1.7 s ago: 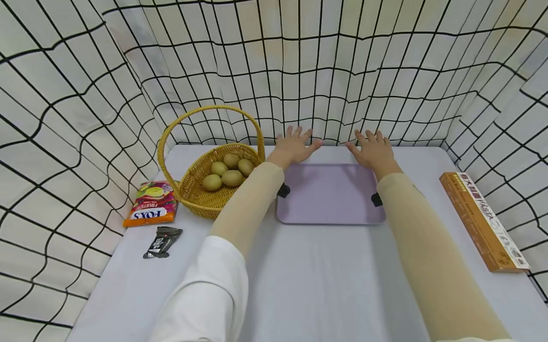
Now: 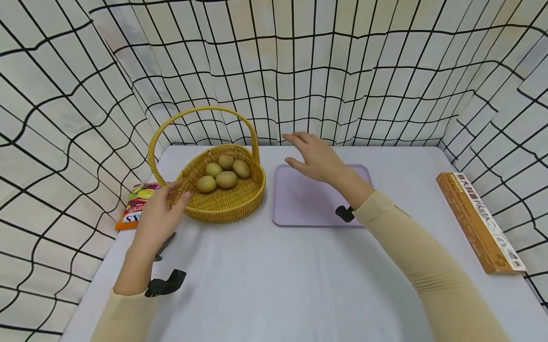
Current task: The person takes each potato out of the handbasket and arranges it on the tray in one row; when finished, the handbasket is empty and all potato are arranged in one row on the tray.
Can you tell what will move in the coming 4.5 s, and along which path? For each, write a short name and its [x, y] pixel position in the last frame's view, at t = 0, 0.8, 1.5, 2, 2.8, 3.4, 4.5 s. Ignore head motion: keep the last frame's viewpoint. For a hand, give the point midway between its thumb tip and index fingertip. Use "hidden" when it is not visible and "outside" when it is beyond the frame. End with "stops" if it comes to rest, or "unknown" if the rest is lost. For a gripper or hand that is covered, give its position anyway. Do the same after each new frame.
left hand: [174, 187] [158, 198] [163, 198] [166, 198] unknown
right hand: [273, 148] [244, 159] [226, 158] [225, 156] [226, 162] [224, 160] [216, 161]

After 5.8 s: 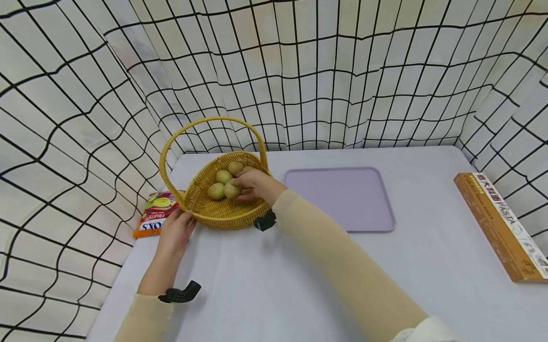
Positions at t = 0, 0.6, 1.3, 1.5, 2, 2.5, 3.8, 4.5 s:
yellow-brown potato: [233, 189] [233, 188] [242, 188] [248, 186] [272, 178] [293, 176] [300, 184] [294, 193]
right hand: [223, 180] [223, 179] [231, 178] [236, 177] [260, 170] [281, 168] [290, 176] [282, 185]

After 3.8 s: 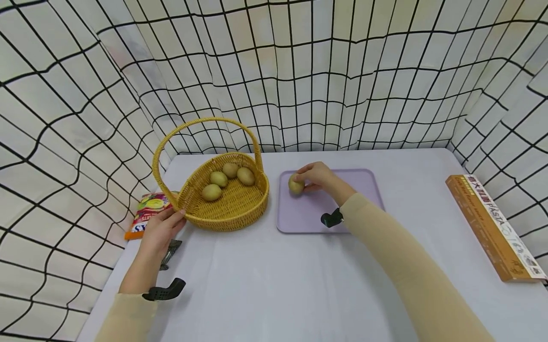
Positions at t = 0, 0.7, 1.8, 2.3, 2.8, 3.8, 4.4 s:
yellow-brown potato: [295, 185] [289, 194] [285, 194] stops
right hand: [285, 177] [277, 187] [276, 177] [258, 166] [232, 167] [219, 167] [219, 177]

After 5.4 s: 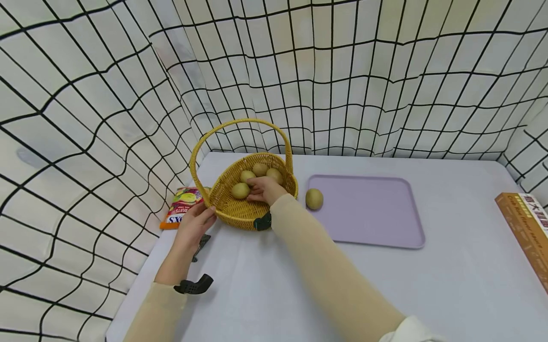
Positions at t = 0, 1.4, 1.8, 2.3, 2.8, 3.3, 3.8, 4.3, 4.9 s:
yellow-brown potato: [241, 191] [234, 191] [233, 188] [240, 184] [246, 184] [263, 185] [302, 188] [327, 194] [334, 198]
right hand: [240, 183] [230, 186] [229, 183] [236, 178] [240, 176] [252, 176] [290, 179] [314, 186] [322, 191]

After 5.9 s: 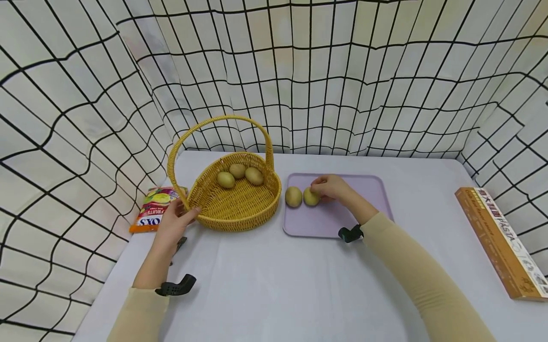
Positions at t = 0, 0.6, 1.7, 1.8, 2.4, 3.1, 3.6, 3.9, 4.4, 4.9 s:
yellow-brown potato: [254, 176] [254, 176] [254, 176] [254, 176] [254, 176] [253, 178] [252, 180] [251, 181] [253, 185] [254, 191]
right hand: [300, 188] [294, 173] [238, 166] [234, 165] [232, 163] [233, 170] [234, 171] [240, 177] [234, 181] [234, 192]

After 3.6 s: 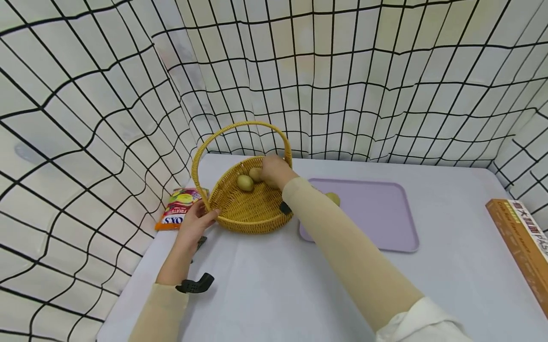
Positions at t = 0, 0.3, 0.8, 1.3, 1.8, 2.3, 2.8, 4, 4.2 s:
yellow-brown potato: [271, 183] [270, 185] [272, 188] [272, 194] [273, 197] [277, 195] [280, 194] [317, 200] [328, 200]
right hand: [253, 174] [259, 180] [253, 184] [253, 194] [258, 195] [260, 190] [263, 189] [299, 195] [309, 195]

